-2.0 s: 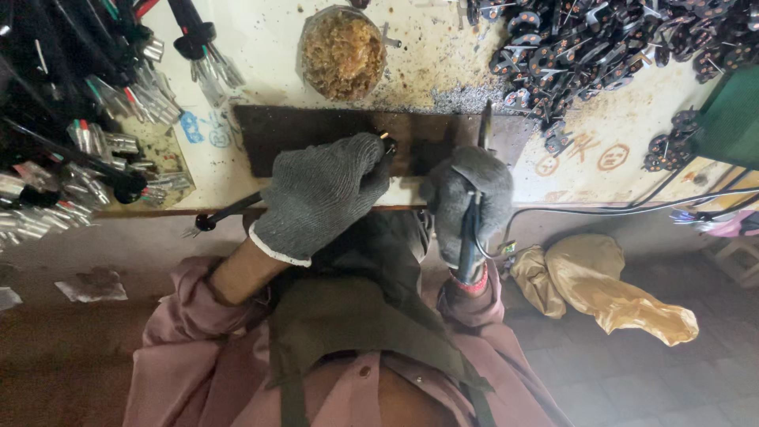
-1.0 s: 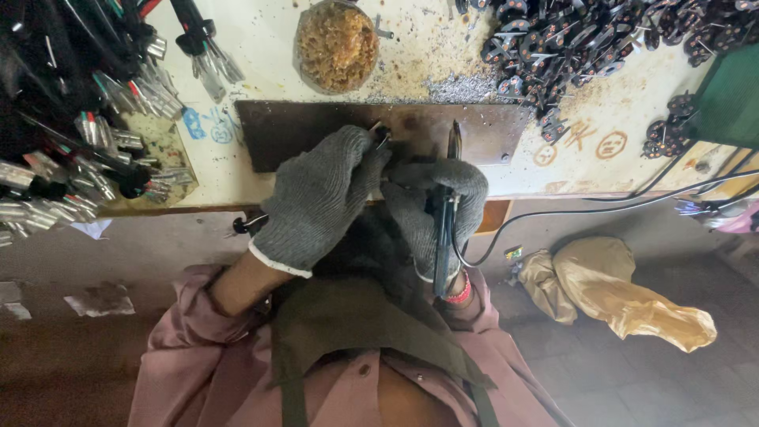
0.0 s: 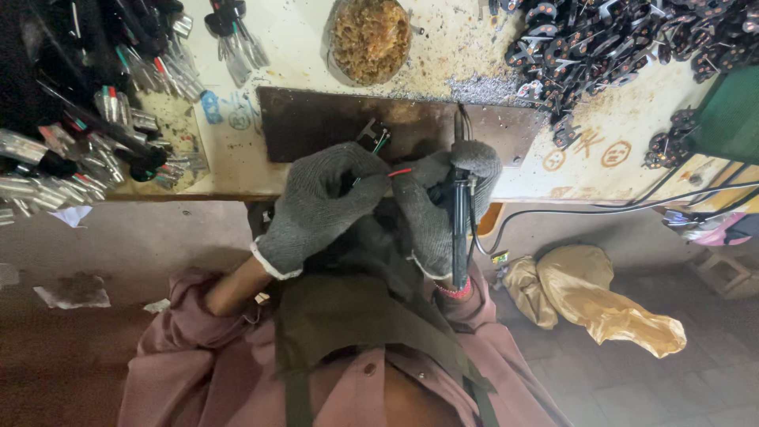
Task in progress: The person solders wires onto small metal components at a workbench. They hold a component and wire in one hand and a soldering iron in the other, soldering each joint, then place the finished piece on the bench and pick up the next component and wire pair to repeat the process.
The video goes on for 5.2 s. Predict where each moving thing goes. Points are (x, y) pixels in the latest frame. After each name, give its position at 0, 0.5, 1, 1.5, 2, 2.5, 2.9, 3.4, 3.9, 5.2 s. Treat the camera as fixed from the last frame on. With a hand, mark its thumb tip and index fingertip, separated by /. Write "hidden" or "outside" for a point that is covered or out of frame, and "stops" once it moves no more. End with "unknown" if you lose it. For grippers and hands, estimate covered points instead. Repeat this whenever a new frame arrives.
soldering iron with blue handle: (460, 202) (450, 189) (467, 194) (480, 201) (454, 206) (436, 193) (433, 191) (435, 189) (450, 228) (438, 219)
black cable with attached round component: (362, 170) (362, 156) (367, 166) (268, 71) (328, 135) (300, 171) (258, 193) (257, 192) (259, 190) (261, 180)
left hand: (379, 184)/(381, 174) (377, 177)/(373, 168) (390, 179)/(390, 170) (320, 97)/(311, 95) (354, 158)/(346, 150) (373, 177)/(380, 159) (380, 158)/(374, 145) (379, 154)/(373, 142) (381, 157)/(375, 140) (382, 165)/(378, 143)
right hand: (404, 181)/(455, 160) (404, 171)/(443, 143) (415, 177)/(460, 156) (442, 164)/(471, 161) (412, 172)/(422, 164) (397, 169)/(410, 155) (386, 160)/(412, 138) (390, 162)/(408, 131) (410, 202)/(423, 186) (405, 213)/(416, 195)

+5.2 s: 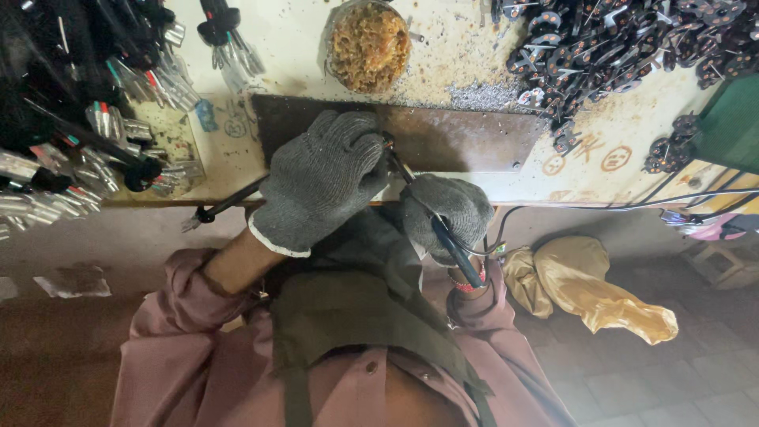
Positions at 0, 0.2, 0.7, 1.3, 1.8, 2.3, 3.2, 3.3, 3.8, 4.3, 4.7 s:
soldering iron with blue handle: (436, 222) (436, 220) (435, 222) (434, 220) (459, 185) (482, 156) (503, 109) (509, 113) (450, 185) (449, 190) (450, 195)
black cable with attached round component: (259, 186) (257, 186) (259, 185) (258, 185) (231, 192) (233, 194) (231, 192) (230, 193) (233, 191) stops
left hand: (381, 170)/(377, 148) (381, 165)/(375, 150) (376, 167)/(376, 150) (375, 164)/(375, 150) (346, 152)/(343, 143) (346, 140)/(342, 143) (345, 142)/(345, 136) (348, 143)/(347, 135) (353, 147)/(346, 136) (356, 150)/(355, 134) (352, 157)/(351, 141)
right hand: (403, 216)/(414, 198) (404, 208)/(415, 185) (408, 210)/(419, 199) (404, 205)/(416, 192) (443, 173)/(468, 147) (459, 89)/(484, 55) (476, 60)/(505, 43) (485, 51)/(512, 36) (422, 140)/(450, 129) (435, 165)/(436, 147) (439, 182)/(431, 149)

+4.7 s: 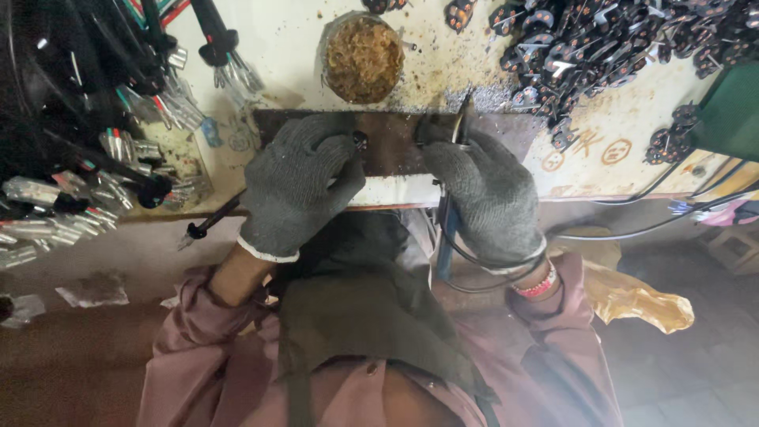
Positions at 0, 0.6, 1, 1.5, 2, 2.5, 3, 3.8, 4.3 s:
soldering iron with blue handle: (451, 196) (415, 193) (467, 245) (431, 212) (503, 198) (487, 200) (471, 239) (456, 215) (474, 222)
black cable with attached round component: (242, 198) (241, 197) (266, 196) (271, 198) (480, 184) hidden hidden hidden hidden
black cable with red and green wires: hidden hidden hidden hidden hidden outside (394, 212) (365, 187) (367, 215)
round black component with metal tab: (423, 142) (440, 141) (436, 134) stops
left hand: (353, 163)/(351, 148) (351, 157)/(350, 146) (376, 173)/(372, 160) (388, 186)/(385, 163) (392, 205)/(392, 179) outside (389, 250)/(388, 191) (376, 197)/(373, 180) (389, 230)/(385, 208)
right hand: (440, 183)/(430, 152) (421, 184)/(417, 172) (460, 196)/(477, 176) (408, 187)/(409, 179) (483, 168)/(483, 158) (466, 160)/(453, 164) (442, 182)/(452, 190) (421, 179)/(448, 166) (413, 205)/(457, 180)

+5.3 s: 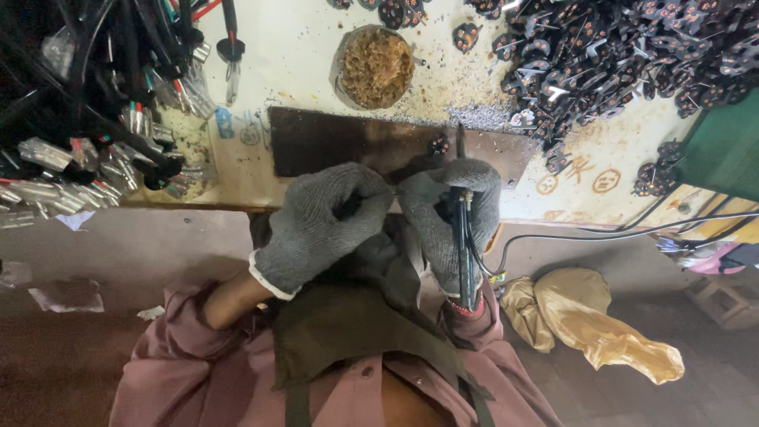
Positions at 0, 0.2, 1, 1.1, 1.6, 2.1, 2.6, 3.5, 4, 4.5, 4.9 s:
soldering iron with blue handle: (464, 219) (474, 209) (465, 232) (453, 241) (430, 237) (436, 235) (439, 236) (441, 231) (501, 225) (510, 277) (433, 196)
black cable with red and green wires: (353, 202) (334, 122) (322, 189) (318, 190) (307, 192) (304, 190) (307, 187) (309, 187) (308, 182) (310, 185) (316, 184)
round black component with metal tab: (439, 146) (439, 146) (394, 155) (394, 154) (396, 153) (400, 158) (398, 157) (398, 153) (399, 154) stops
left hand: (381, 205)/(378, 193) (361, 122)/(347, 107) (377, 174)/(375, 162) (380, 174)/(378, 162) (388, 185)/(385, 161) (389, 174)/(383, 166) (390, 178)/(383, 168) (387, 179)/(382, 173) (389, 173)/(389, 164) (391, 176)/(382, 171) (393, 197)/(386, 160)
right hand: (409, 199)/(451, 176) (429, 177)/(471, 170) (456, 235)/(454, 189) (430, 220)/(435, 199) (406, 225)/(418, 216) (414, 226)/(426, 207) (413, 226)/(428, 205) (423, 215)/(425, 201) (480, 195)/(471, 182) (462, 240)/(468, 220) (410, 159)/(434, 151)

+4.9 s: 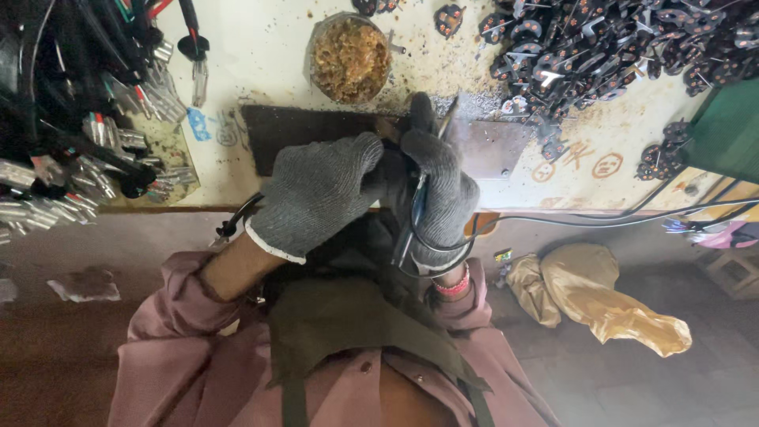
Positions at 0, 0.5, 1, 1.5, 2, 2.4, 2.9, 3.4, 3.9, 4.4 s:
soldering iron with blue handle: (422, 190) (407, 214) (447, 212) (449, 205) (446, 199) (455, 201) (468, 209) (438, 217) (426, 212) (425, 203)
black cable with red and green wires: (302, 180) (300, 193) (337, 189) (339, 192) (345, 189) (344, 184) (257, 126) (321, 202) (330, 195) (303, 193)
round black component with metal tab: (387, 151) (390, 149) (377, 135) (372, 144) (381, 136) (382, 132) (246, 49) (347, 147) (376, 156) hidden
left hand: (383, 191)/(374, 153) (383, 161)/(368, 159) (372, 185)/(374, 159) (367, 196)/(366, 184) (369, 183)/(368, 172) (374, 182)/(371, 174) (304, 133)/(294, 131) (351, 196)/(348, 187) (366, 177)/(362, 164) (369, 173)/(365, 163)
right hand: (398, 152)/(422, 144) (379, 193)/(387, 190) (432, 191)/(436, 166) (392, 188)/(427, 164) (404, 175)/(436, 150) (402, 186)/(449, 147) (427, 180)/(468, 170) (389, 181)/(410, 157) (387, 177)/(396, 153) (385, 180)/(399, 154)

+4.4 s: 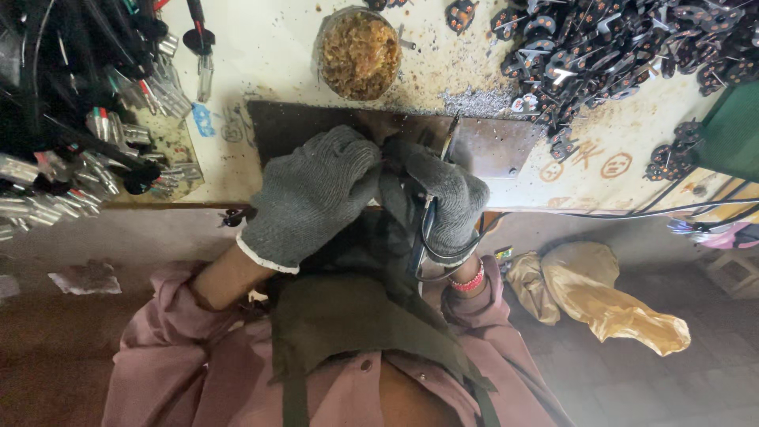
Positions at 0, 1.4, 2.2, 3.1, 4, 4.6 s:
soldering iron with blue handle: (431, 202) (435, 234) (422, 233) (424, 233) (470, 190) (465, 198)
black cable with red and green wires: (308, 190) (296, 195) (298, 192) (300, 194) (286, 183) (298, 170)
round black component with metal tab: hidden (387, 155) (388, 156) (389, 158) (344, 141) (345, 138)
left hand: (375, 170)/(371, 160) (383, 185)/(374, 164) (383, 182)/(374, 165) (380, 187)/(375, 169) (333, 149)/(328, 148) (330, 152)/(327, 147)
right hand: (390, 178)/(406, 152) (414, 208)/(428, 195) (403, 217)/(409, 203) (412, 222)/(414, 208) (483, 180)/(471, 197) (443, 173)/(460, 158)

